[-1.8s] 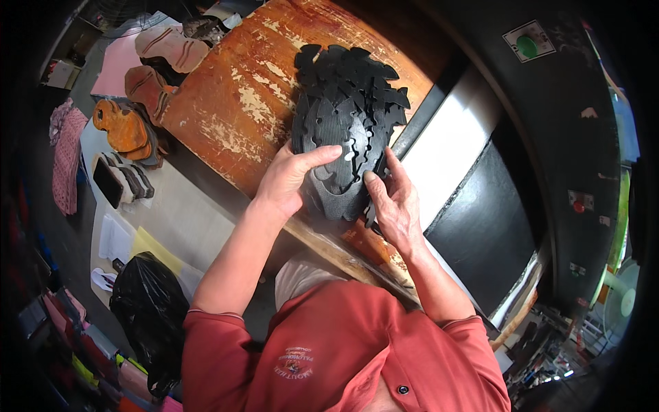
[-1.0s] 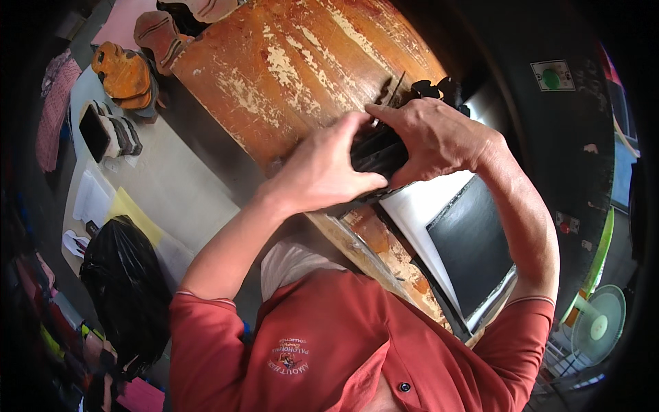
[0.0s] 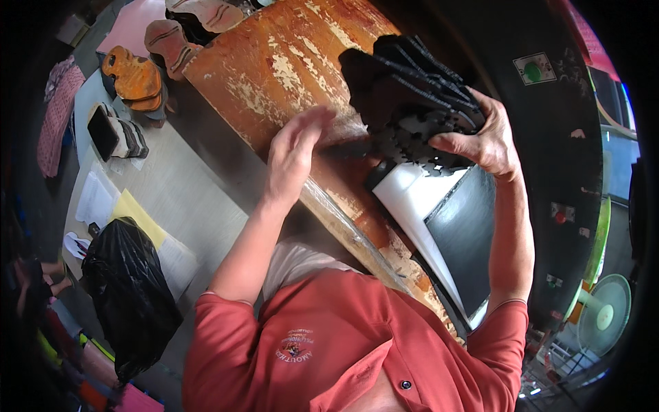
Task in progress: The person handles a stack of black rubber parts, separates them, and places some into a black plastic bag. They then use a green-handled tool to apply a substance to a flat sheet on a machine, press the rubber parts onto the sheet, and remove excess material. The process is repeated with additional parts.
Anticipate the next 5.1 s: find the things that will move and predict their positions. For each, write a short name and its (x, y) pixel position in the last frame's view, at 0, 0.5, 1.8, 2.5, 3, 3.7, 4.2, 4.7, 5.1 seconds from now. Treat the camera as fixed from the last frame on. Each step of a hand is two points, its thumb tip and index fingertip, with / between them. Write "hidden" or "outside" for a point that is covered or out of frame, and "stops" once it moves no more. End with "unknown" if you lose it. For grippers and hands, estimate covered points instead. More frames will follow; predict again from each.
stack of black rubber parts: (412, 103) (430, 96) (424, 188) (377, 179) (375, 172) (293, 225) (302, 281) (225, 335) (226, 366)
green-handled air blow gun: hidden hidden (607, 101) (607, 101) (607, 101) (481, 233) (388, 279) (336, 256) (301, 301)
left hand: (325, 130)/(326, 110) (350, 121)/(346, 123) (405, 210)/(397, 143) (341, 164)/(357, 135) (343, 166)/(355, 129) (244, 240)/(261, 181) (284, 298)/(280, 252) (214, 354)/(198, 322) (228, 376)/(210, 354)
right hand: (435, 143)/(433, 100) (445, 127)/(450, 88) (434, 228)/(448, 155) (525, 142)/(539, 99) (588, 108)/(591, 105) (520, 254)/(525, 249) (402, 272)/(403, 250) (354, 267)/(352, 261) (305, 326)/(298, 313)

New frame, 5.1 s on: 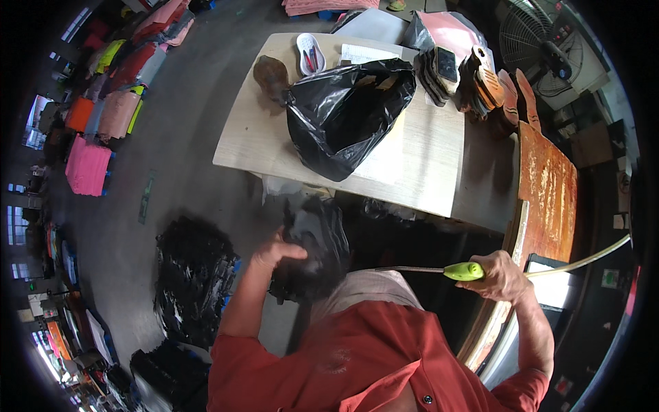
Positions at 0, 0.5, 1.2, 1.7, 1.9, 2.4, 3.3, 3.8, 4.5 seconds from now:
stack of black rubber parts: (314, 247) (346, 304) (331, 264) (311, 209) (306, 209) (331, 233) (372, 309) (359, 308) (350, 288)
green-handled air blow gun: (463, 272) (460, 257) (472, 253) (483, 246) (477, 251) (468, 252) (468, 257) (475, 263) (473, 261)
left hand: (305, 255)/(314, 224) (333, 328)/(351, 297) (314, 265)/(330, 250) (258, 205)/(287, 186) (257, 205)/(287, 181) (307, 241)/(322, 213) (348, 337)/(364, 314) (342, 330)/(355, 296) (344, 310)/(358, 284)
right hand: (462, 284)/(467, 272) (463, 270)/(456, 255) (469, 274)/(465, 261) (469, 258)/(468, 246) (465, 263)/(468, 254) (470, 262)/(471, 250) (479, 271)/(475, 255) (481, 279)/(474, 264) (476, 276)/(470, 262)

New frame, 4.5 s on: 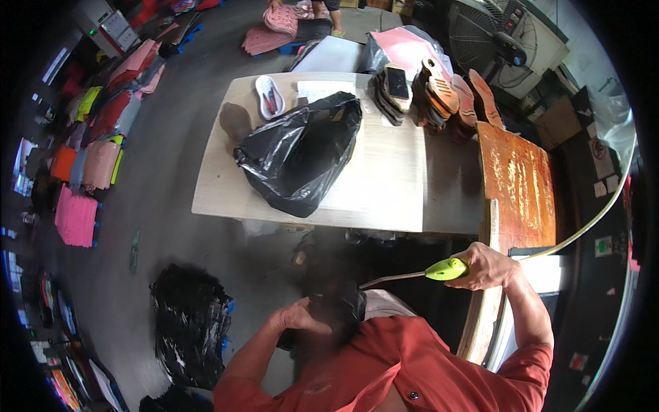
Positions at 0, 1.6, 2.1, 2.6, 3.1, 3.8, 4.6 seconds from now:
stack of black rubber parts: (332, 314) (317, 285) (362, 329) (362, 329) (339, 325) (264, 284) (279, 281)
green-handled air blow gun: (446, 270) (456, 259) (455, 250) (445, 261) (435, 258) (423, 262) (415, 263)
left hand: (328, 335)/(339, 309) (297, 297)/(313, 266) (345, 351)/(362, 309) (344, 351)/(351, 306) (324, 337)/(340, 309) (246, 287)/(253, 260) (257, 278)/(271, 259)
right hand: (450, 284)/(442, 271) (451, 274)/(449, 258) (462, 257)/(456, 243) (457, 270)/(453, 257) (446, 270)/(440, 254) (421, 279)/(416, 265) (418, 278)/(415, 267)

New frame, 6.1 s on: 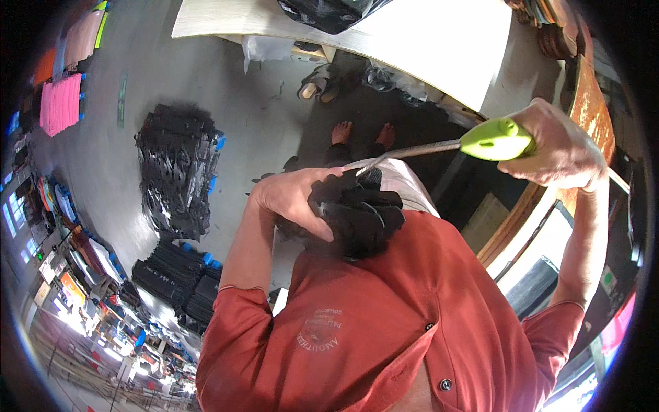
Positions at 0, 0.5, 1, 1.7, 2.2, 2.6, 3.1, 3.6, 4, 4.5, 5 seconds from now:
stack of black rubber parts: (352, 214) (338, 196) (323, 149) (328, 138) (338, 150) (363, 176) (351, 199) (335, 184) (290, 143) (289, 112) (282, 122)
green-handled air blow gun: (495, 140) (493, 139) (485, 152) (488, 132) (476, 178) (509, 153) (502, 169) (491, 196) (482, 179) (498, 160) (480, 150)
left hand: (325, 244)/(361, 192) (312, 218)/(337, 181) (300, 155)/(313, 123) (311, 141)/(322, 113) (325, 153)/(329, 122) (347, 184)/(347, 144) (329, 212)/(344, 173) (314, 183)/(320, 154) (249, 137)/(264, 119) (235, 97)/(251, 71) (261, 115)/(280, 87)
right hand: (509, 169)/(503, 130) (496, 165)/(484, 141) (481, 172)/(475, 150) (482, 153)/(475, 133) (475, 190)/(471, 174) (507, 170)/(495, 145) (503, 191)/(493, 169) (485, 214)/(479, 195) (477, 192)/(475, 181) (488, 171)/(483, 156) (479, 164)/(476, 152)

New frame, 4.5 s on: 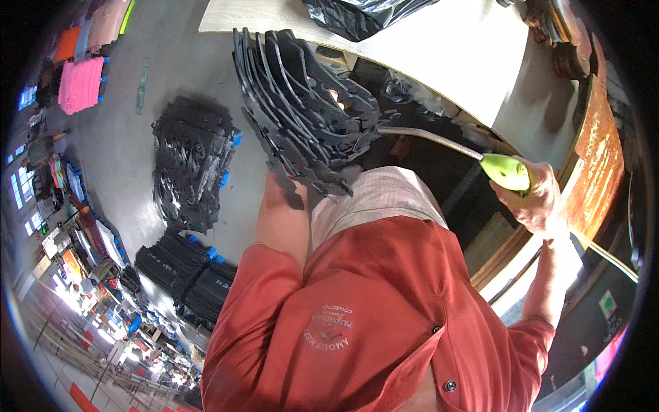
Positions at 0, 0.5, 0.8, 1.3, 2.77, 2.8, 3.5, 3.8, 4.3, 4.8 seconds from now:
stack of black rubber parts: (307, 113) (300, 121) (299, 125) (313, 137) (365, 194) (364, 194) (361, 202) (344, 188) (336, 93) (365, 84)
green-handled air blow gun: (505, 172) (486, 162) (490, 166) (497, 152) (517, 149) (516, 149) (510, 156) (495, 164) (578, 87) (578, 87)
left hand: (256, 93)/(274, 70) (280, 112)/(301, 88) (277, 117)/(295, 89) (268, 138)/(281, 101) (348, 210)/(373, 168) (349, 209)/(373, 166) (347, 211)/(360, 178) (330, 197)/(350, 166) (312, 81)/(334, 62) (348, 18)/(355, 21)
right hand: (495, 184)/(491, 169) (486, 176)/(484, 164) (490, 179)/(488, 169) (494, 164)/(489, 150) (513, 167)/(503, 146) (512, 167)/(501, 147) (504, 183)/(504, 162) (500, 179)/(505, 168) (378, 164)/(380, 91) (371, 159)/(375, 98)

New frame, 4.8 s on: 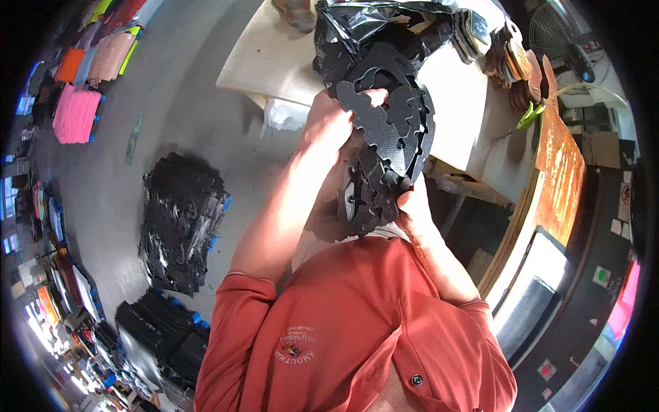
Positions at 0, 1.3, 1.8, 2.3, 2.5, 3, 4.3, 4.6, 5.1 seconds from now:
stack of black rubber parts: (386, 139) (456, 79) (453, 90) (412, 85) (395, 85) (410, 71) (416, 32) (413, 39) (403, 37)
black plastic bag: (376, 33) (376, 33) (376, 33) (368, 27) (369, 19) (364, 33) (368, 43) (346, 14) (345, 30)
left hand: (379, 91)/(378, 93) (477, 73)/(443, 41) (364, 14)/(357, 7) (335, 37)/(331, 41) (324, 35)/(326, 31) (322, 70)/(327, 65) (431, 111)/(427, 117) (352, 18)/(370, 36) (392, 38)/(403, 62)
right hand: (393, 193)/(388, 151) (462, 118)/(449, 95) (469, 112)/(466, 106) (425, 92)/(417, 89) (405, 83)/(399, 82) (438, 56)/(425, 58) (424, 26)/(410, 22) (394, 47)/(387, 47) (381, 47)/(372, 48)

